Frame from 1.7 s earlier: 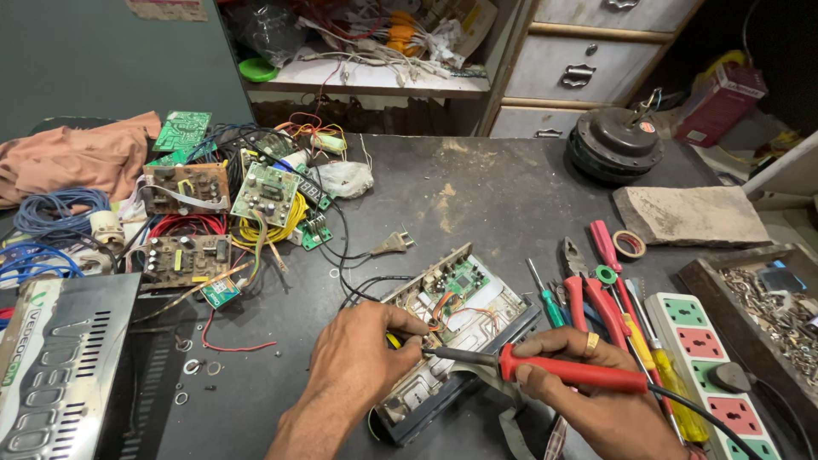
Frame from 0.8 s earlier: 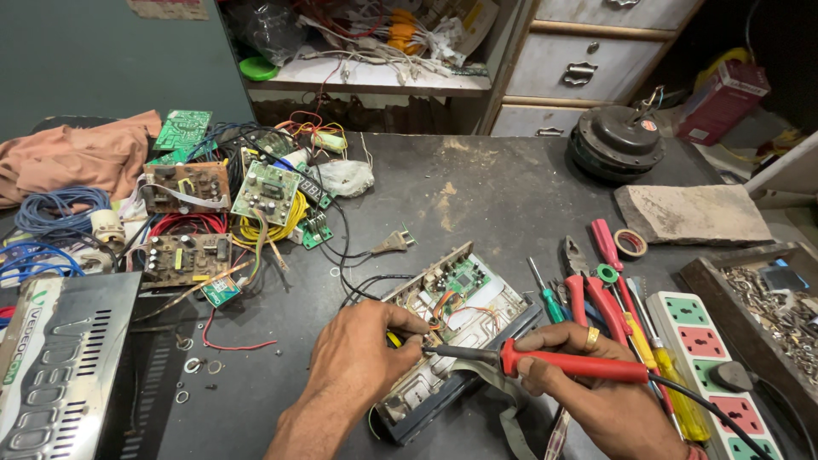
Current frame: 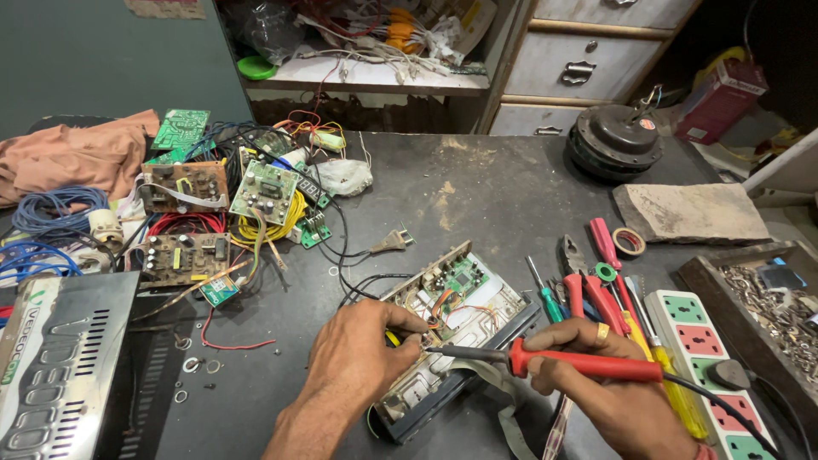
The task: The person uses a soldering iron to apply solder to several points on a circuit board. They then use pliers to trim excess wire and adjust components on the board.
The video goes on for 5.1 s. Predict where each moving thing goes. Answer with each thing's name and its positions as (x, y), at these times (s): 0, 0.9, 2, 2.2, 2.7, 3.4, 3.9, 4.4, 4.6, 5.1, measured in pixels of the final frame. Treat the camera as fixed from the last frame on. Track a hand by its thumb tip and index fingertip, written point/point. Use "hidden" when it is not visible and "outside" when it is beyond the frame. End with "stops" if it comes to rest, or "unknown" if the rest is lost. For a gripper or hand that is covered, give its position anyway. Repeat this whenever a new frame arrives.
red-handled soldering iron: (547, 362) (537, 363) (547, 365) (548, 366) (546, 364) (570, 352) (571, 352) (574, 350) (577, 346) (580, 344)
right hand: (543, 364)/(537, 350) (532, 371)/(527, 356) (538, 367)/(534, 354) (540, 366)/(537, 352) (541, 368)/(535, 353) (578, 349)/(566, 337) (580, 349)/(570, 338) (584, 346)/(571, 337) (586, 342)/(571, 334) (581, 340)/(571, 332)

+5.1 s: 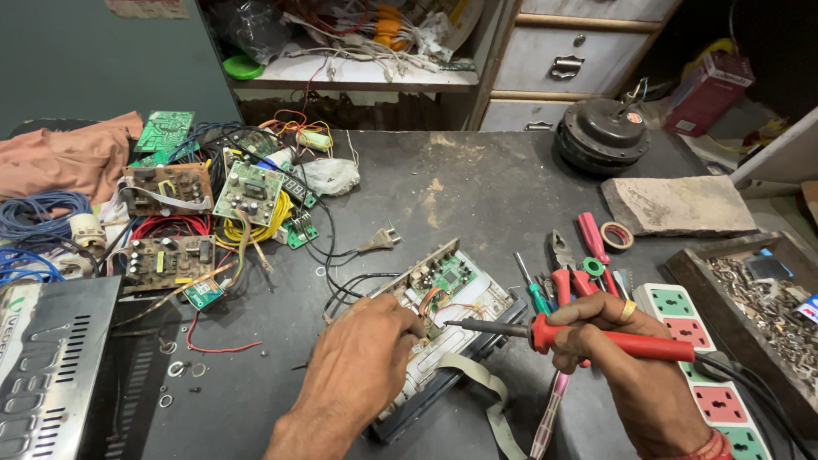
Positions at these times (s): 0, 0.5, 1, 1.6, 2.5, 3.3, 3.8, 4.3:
red-handled soldering iron: (569, 337) (559, 342) (573, 332) (476, 312) (465, 315) (563, 288) (600, 311) (572, 363)
small brown circuit board with yellow component: (414, 333) (403, 349) (403, 346) (405, 341) (400, 337) stops
left hand: (410, 343)/(414, 331) (404, 338)/(408, 328) (401, 333)/(401, 323) (400, 323)/(397, 313) (407, 327)/(403, 310) (404, 333)/(402, 315) (402, 338)/(400, 325) (402, 337)/(399, 317)
right hand: (569, 334)/(560, 326) (572, 339)/(555, 330) (581, 326)/(567, 319) (431, 353)/(447, 322) (422, 345)/(442, 327) (597, 300)/(567, 270) (635, 330)/(606, 301) (596, 362)/(575, 343)

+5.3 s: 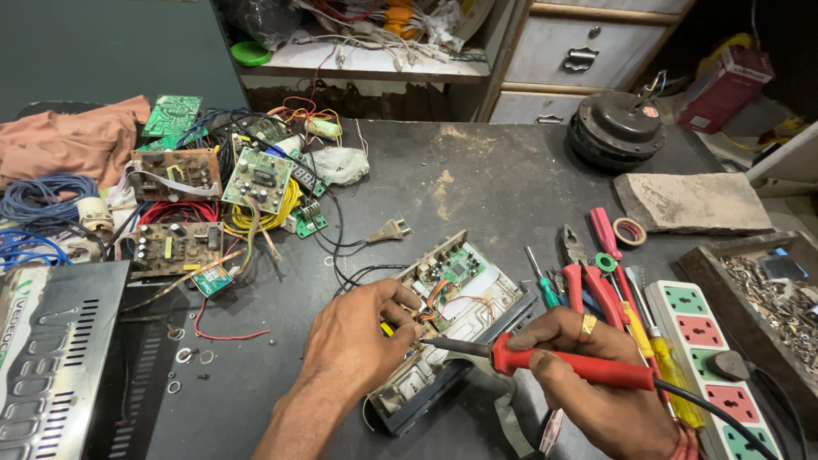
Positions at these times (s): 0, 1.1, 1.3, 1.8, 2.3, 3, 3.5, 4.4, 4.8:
red-handled soldering iron: (533, 359) (529, 358) (529, 357) (531, 358) (528, 358) (526, 364) (526, 364) (575, 336) (573, 337)
right hand: (540, 362)/(527, 353) (532, 359)/(518, 350) (533, 357)/(519, 348) (534, 358)/(521, 351) (533, 359)/(521, 351) (526, 366)/(510, 357) (526, 366)/(508, 356) (591, 334)/(573, 323) (589, 335)/(571, 325)

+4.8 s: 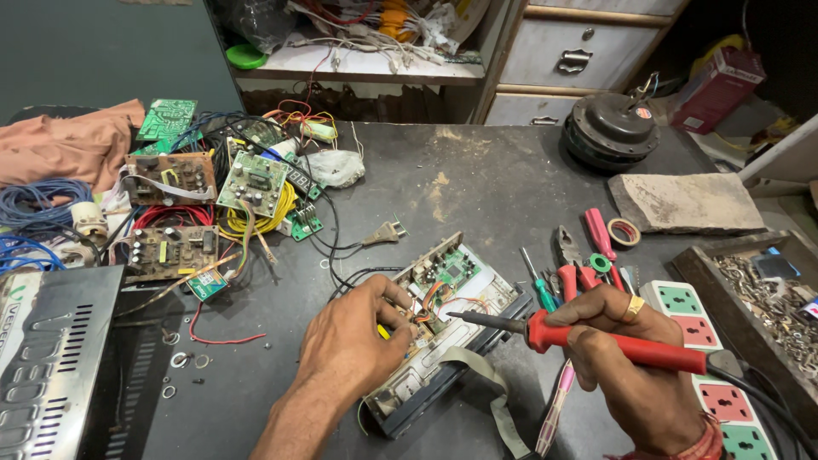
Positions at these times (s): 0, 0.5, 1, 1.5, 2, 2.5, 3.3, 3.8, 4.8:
red-handled soldering iron: (567, 337) (561, 342) (533, 362) (533, 359) (533, 359) (541, 356) (550, 353) (551, 352) (532, 360)
left hand: (403, 332)/(400, 305) (406, 332)/(398, 307) (409, 335)/(403, 308) (404, 331)/(399, 302) (404, 330)/(399, 303) (414, 328)/(411, 320) (417, 328)/(405, 316) (415, 330)/(397, 326) (410, 334)/(399, 324)
right hand: (583, 335)/(565, 325) (575, 340)/(556, 329) (539, 359)/(523, 353) (540, 358)/(525, 354) (540, 359)/(524, 353) (548, 355)/(531, 346) (558, 352)/(539, 344) (560, 352)/(541, 342) (539, 361)/(525, 354)

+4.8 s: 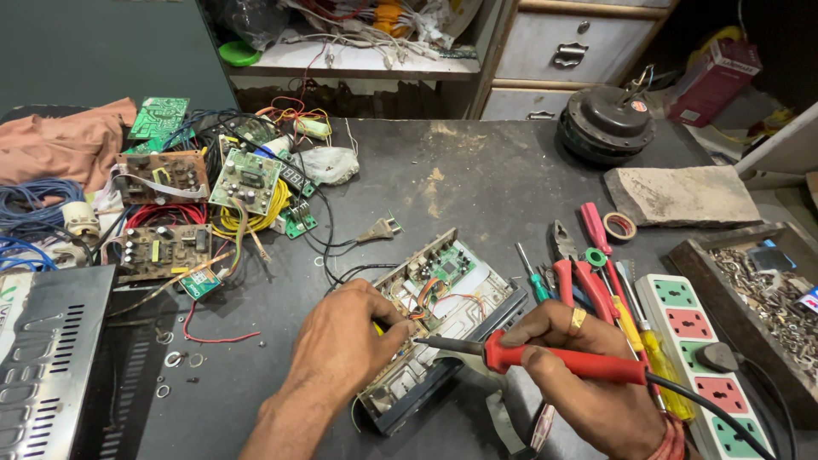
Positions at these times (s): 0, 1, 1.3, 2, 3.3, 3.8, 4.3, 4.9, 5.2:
right hand: (534, 357)/(520, 350) (525, 359)/(511, 352) (524, 359)/(510, 352) (527, 361)/(513, 354) (518, 361)/(502, 353) stops

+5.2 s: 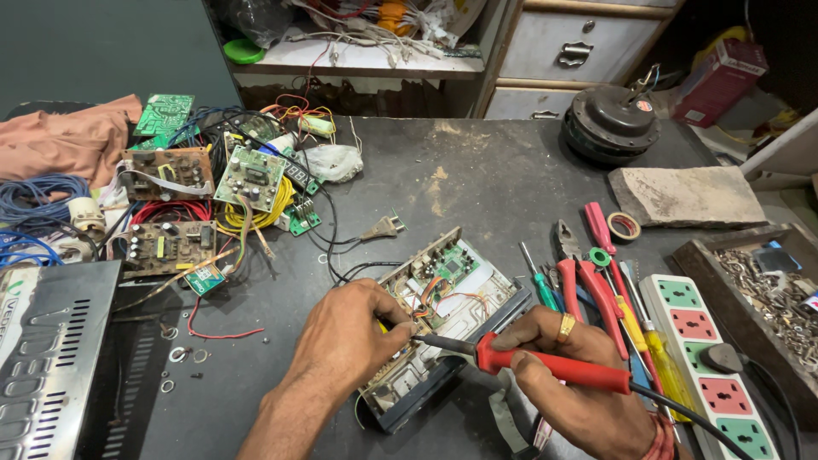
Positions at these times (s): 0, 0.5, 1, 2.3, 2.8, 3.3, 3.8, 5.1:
red-handled soldering iron: (518, 360) (517, 360) (518, 360) (518, 360) (537, 355) (564, 335) (564, 334) (525, 359)
right hand: (518, 361)/(503, 354) (518, 361)/(503, 353) (517, 361)/(504, 353) (518, 359)/(507, 353) (542, 356)/(528, 346) (575, 334)/(556, 323) (578, 337)/(557, 322) (532, 360)/(517, 352)

